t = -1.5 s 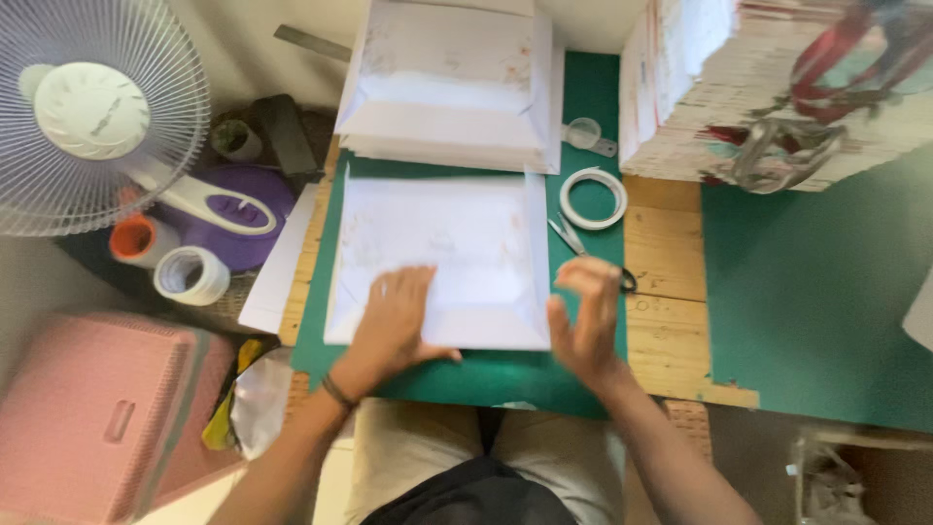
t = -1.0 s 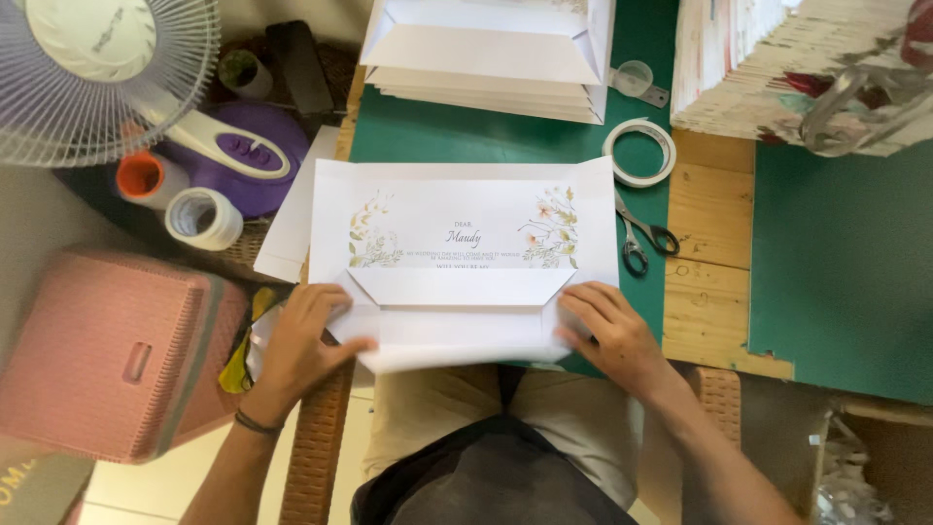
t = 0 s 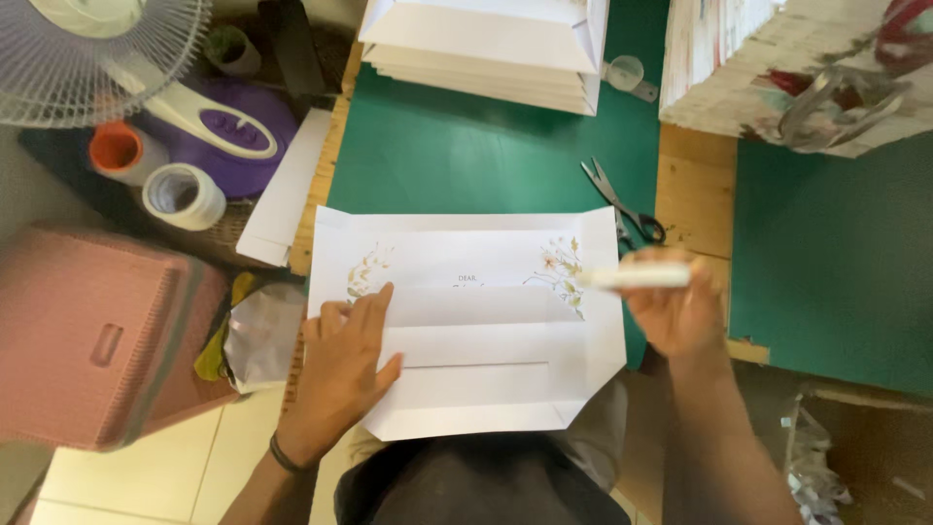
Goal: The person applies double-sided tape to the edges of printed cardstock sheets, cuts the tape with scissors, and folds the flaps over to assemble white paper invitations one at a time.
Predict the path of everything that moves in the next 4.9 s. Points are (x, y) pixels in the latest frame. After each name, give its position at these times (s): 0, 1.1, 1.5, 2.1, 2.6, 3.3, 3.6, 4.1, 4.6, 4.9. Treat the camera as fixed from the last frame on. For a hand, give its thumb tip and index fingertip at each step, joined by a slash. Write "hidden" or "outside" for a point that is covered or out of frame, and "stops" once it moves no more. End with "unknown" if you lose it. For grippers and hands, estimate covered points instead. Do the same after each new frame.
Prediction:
white floral printed cardstock: (466, 321) (482, 307) (482, 305) (478, 306) (474, 307) (467, 297) (463, 309) stops
thin double-sided tape roll: (636, 276) (579, 313) (592, 304) (617, 321) (562, 291) (572, 247) (553, 288) (528, 322) (531, 320) (596, 276)
black-handled scissors: (622, 211) (622, 211) (622, 211) (622, 211) (632, 199) (619, 381) (586, 366) (650, 260) (656, 303) (656, 303)
left hand: (401, 353)/(388, 284) (389, 283)/(373, 253) (396, 276)/(357, 238) (495, 295)/(504, 277) (538, 280)/(549, 261) (549, 245)/(543, 262) (544, 268)/(552, 254) (541, 294)/(550, 280) (545, 285)/(553, 281) (507, 338)/(499, 268)
right hand: (704, 270)/(666, 292) (570, 284)/(565, 281) (580, 286)/(568, 279) (594, 294)/(579, 272) (637, 226)/(651, 195) (649, 438)/(646, 385) (584, 378)/(608, 344) (653, 274)/(663, 253) (555, 378)/(561, 339) (581, 309)/(593, 301)

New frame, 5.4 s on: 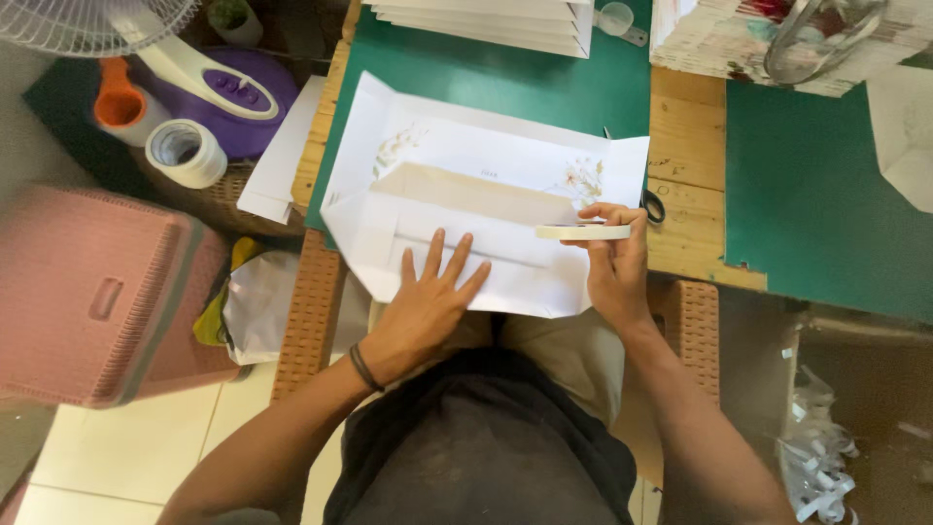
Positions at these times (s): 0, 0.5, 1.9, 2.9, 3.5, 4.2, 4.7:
white floral printed cardstock: (481, 204) (481, 180) (494, 157) (489, 159) (474, 148) stops
thin double-sided tape roll: (583, 232) (571, 233) (566, 281) (602, 297) (586, 300) (595, 223) (598, 234)
black-handled scissors: (649, 201) (649, 201) (649, 201) (649, 201) (649, 201) (644, 237) (645, 223)
left hand: (450, 299)/(483, 259) (504, 290)/(493, 218) (390, 219)/(381, 201) (403, 251)/(367, 205) (563, 291)/(561, 260) (576, 208)/(554, 245) (573, 221)/(570, 223)
right hand: (595, 229)/(606, 228) (570, 237)/(580, 232) (581, 252)/(572, 243) (588, 276)/(573, 266) (571, 284)/(572, 245) (656, 266)/(658, 236) (676, 241)/(656, 214)

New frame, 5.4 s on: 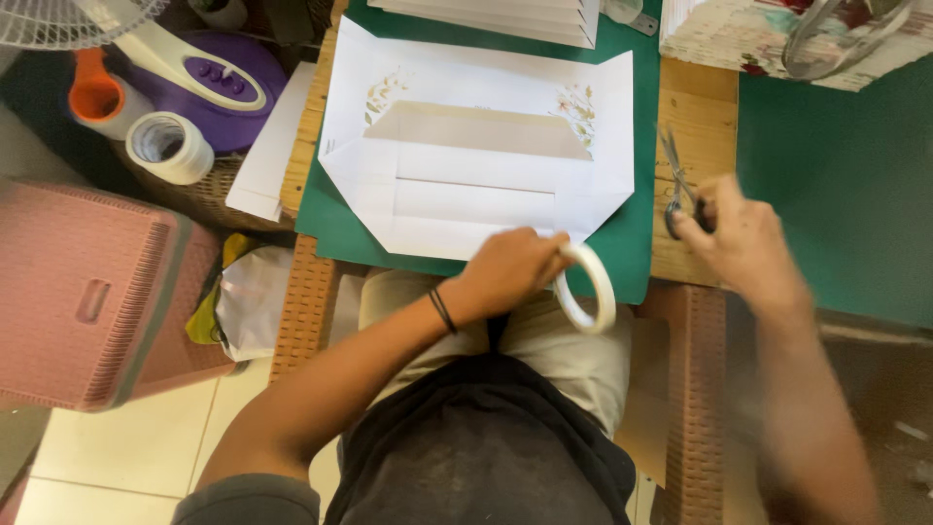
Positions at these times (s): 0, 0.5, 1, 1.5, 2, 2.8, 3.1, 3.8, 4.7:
white floral printed cardstock: (477, 146) (475, 152) (468, 166) (474, 159) stops
thin double-sided tape roll: (583, 286) (561, 262) (660, 148) stops
black-handled scissors: (681, 190) (631, 208) stops
left hand: (570, 262)/(559, 252) (549, 233)/(529, 222) (437, 210)/(401, 157) (441, 206)/(400, 151) (445, 208)/(400, 155) (445, 206)/(402, 153) (445, 203)/(398, 148) (447, 205)/(404, 150) (446, 206)/(408, 149)
right hand: (676, 216)/(700, 199) (590, 309)/(574, 307) (570, 133)/(576, 85) (400, 119)/(398, 109) (412, 126)/(420, 118) (425, 113)/(432, 122) (396, 135)/(405, 126) (411, 123)/(410, 109) (409, 126)/(413, 122)

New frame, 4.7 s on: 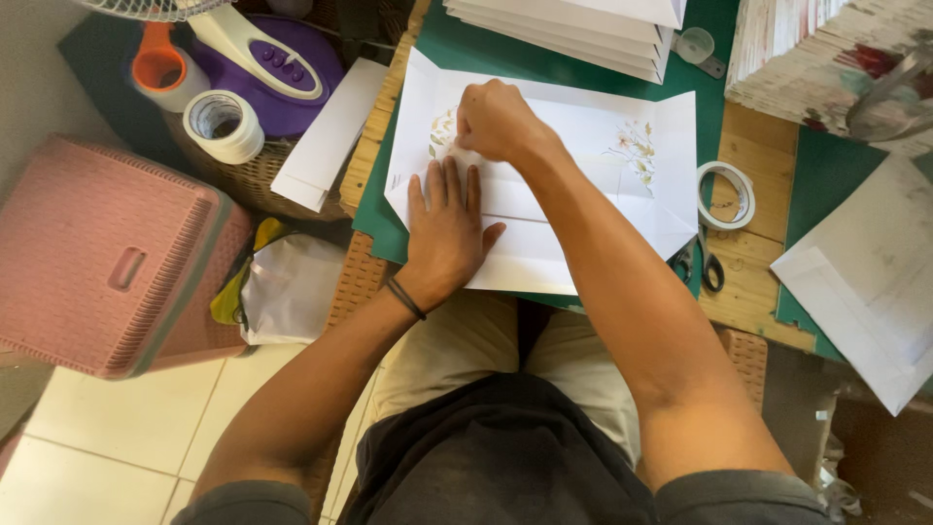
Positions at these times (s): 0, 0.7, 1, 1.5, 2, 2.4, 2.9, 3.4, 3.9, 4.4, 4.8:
white floral printed cardstock: (542, 179) (542, 171) (547, 152) (544, 154) (546, 151) (545, 148) (540, 152) (556, 158) (560, 160) (558, 121) (550, 159)
plain white rectangular card insert: (328, 136) (328, 136) (328, 136) (328, 136) (328, 136) (328, 136) (328, 136) (335, 132) (339, 133) (523, 185) (535, 186)
white tape backing strip: hidden (776, 215) (505, 261) (445, 264) (669, 294) (887, 323) hidden hidden hidden hidden hidden
left hand: (499, 226)/(470, 165) (494, 208)/(463, 149) (473, 177)/(450, 122) (471, 176)/(448, 121) (469, 174)/(454, 131) (467, 176)/(450, 131) (463, 174)/(439, 134) (321, 172)/(288, 147) (316, 182)/(314, 171) (358, 120)/(345, 116) (442, 194)/(449, 164)
right hand: (469, 139)/(474, 136) (809, 152)/(804, 158) (488, 264)/(492, 256) (436, 243)/(442, 235) (457, 246)/(449, 236) (694, 278)/(684, 265) (710, 261)/(713, 237) (621, 238)/(623, 214) (619, 239)/(622, 218) (618, 245)/(611, 223) (629, 225)/(625, 216)

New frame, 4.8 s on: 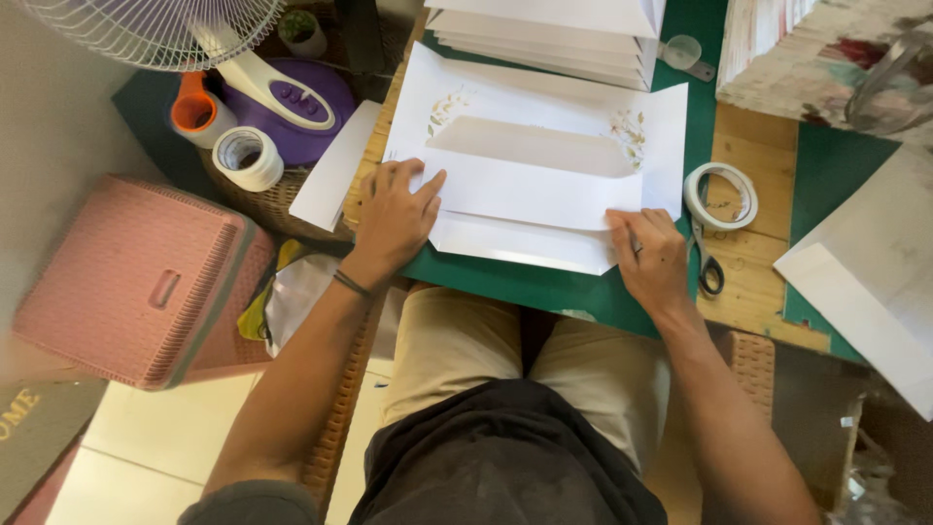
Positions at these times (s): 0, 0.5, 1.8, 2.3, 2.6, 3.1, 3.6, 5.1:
white floral printed cardstock: (535, 163) (530, 162) (516, 156) (528, 162) (525, 162) (521, 170) (529, 159) (514, 197)
white floral printed cardstock: (872, 270) (872, 270) (872, 270) (872, 270) (872, 270) (872, 270) (872, 270) (889, 259)
plain white rectangular card insert: (522, 190) (523, 193) (515, 205) (524, 199) (525, 200) (513, 208) hidden hidden
left hand: (437, 203)/(441, 175) (428, 208)/(437, 176) (521, 236)/(500, 200) (447, 176)/(418, 136) (436, 201)/(416, 126) (466, 270)/(437, 198) (491, 194)/(456, 131) (431, 210)/(411, 193)
right hand: (615, 221)/(612, 213) (615, 236)/(624, 217) (635, 216)/(631, 216) (452, 229)/(487, 208) (465, 213)/(494, 212) (550, 207)/(558, 180) (546, 205)/(569, 169) (842, 314)/(863, 300)

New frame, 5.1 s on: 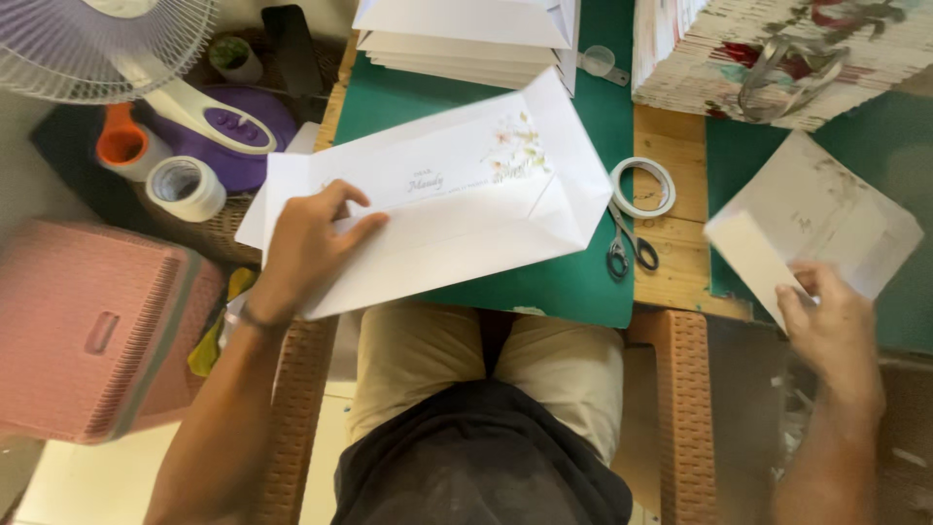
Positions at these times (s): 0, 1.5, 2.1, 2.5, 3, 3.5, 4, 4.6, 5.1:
white floral printed cardstock: (437, 201) (810, 235) (810, 235) (810, 235) (810, 235) hidden hidden hidden hidden
white floral printed cardstock: (813, 230) (486, 205) (475, 196) (475, 211) (477, 254) (470, 247) (481, 247) stops
thin double-sided tape roll: (641, 187) (641, 187) (641, 187) (647, 187) (654, 176) (550, 265) (575, 269) (580, 262) (580, 262)
left hand: (384, 220)/(364, 206) (454, 295)/(469, 214) (387, 261)/(366, 215) (428, 231)/(407, 189) (408, 277)/(408, 219) (469, 281)/(473, 259) (401, 228)/(395, 213) (416, 241)/(404, 205) (421, 228)/(423, 198)
right hand: (781, 285)/(798, 270) (744, 231)/(673, 234) (563, 255)/(568, 245) (626, 208)/(622, 190) (675, 195)/(675, 184) (584, 286)/(575, 269) (566, 243)/(562, 240) (574, 235)/(565, 233) (578, 229)/(568, 229)

